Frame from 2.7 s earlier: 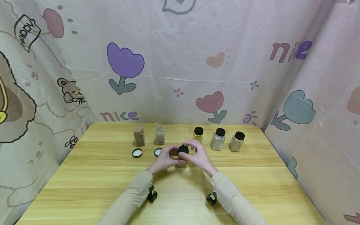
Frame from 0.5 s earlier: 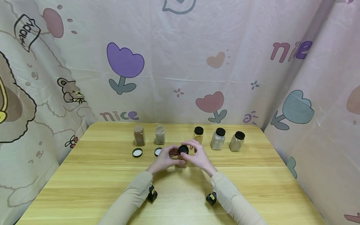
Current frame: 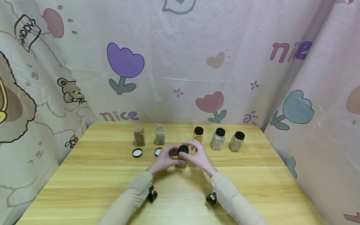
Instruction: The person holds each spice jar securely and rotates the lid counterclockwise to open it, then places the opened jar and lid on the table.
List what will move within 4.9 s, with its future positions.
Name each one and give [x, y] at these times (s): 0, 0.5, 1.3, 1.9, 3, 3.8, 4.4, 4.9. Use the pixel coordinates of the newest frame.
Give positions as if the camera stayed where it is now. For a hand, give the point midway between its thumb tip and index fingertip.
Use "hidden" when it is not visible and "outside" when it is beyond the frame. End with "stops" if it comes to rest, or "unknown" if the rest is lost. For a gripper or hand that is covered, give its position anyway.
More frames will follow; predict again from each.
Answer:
red spice jar: [182, 159] [182, 160] [182, 160] [182, 160] [182, 158] [182, 157] [181, 153] [180, 144]
black lid of red spice jar: [183, 149] [183, 150] [183, 150] [183, 150] [185, 148] [192, 145] stops
left hand: [180, 158] [180, 158] [180, 158] [180, 158] [180, 158] [179, 157] [178, 152] [176, 143]
right hand: [178, 150] [177, 150] [178, 150] [177, 150] [178, 147] [189, 143] stops

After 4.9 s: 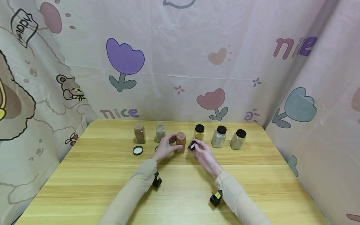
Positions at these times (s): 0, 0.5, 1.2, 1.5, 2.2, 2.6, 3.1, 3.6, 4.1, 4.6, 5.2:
red spice jar: [181, 142] [181, 137] stops
black lid of red spice jar: [192, 146] [191, 145] [189, 147] [188, 146] [181, 150] [180, 150] stops
left hand: [177, 141] [177, 135] [177, 132] [176, 130] [165, 129] [161, 131] [165, 133] [183, 139] [191, 135] [193, 133] [194, 137]
right hand: [190, 143] [190, 144] [186, 147] [185, 147] [178, 152] [177, 151] [182, 150] [199, 145] [204, 145] stops

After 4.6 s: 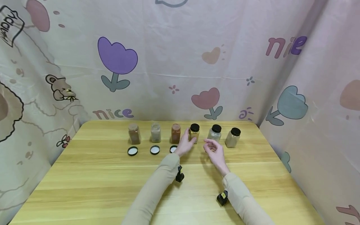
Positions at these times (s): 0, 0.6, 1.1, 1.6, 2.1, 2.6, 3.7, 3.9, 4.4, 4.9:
yellow spice jar: [193, 134] [194, 138] [192, 147] [190, 154] stops
black lid of yellow spice jar: [195, 128] [195, 131] [193, 140] [191, 146] stops
left hand: [189, 133] [190, 137] [188, 145] [187, 153] stops
right hand: [202, 144] [201, 144] [197, 146] [191, 148] [187, 147] stops

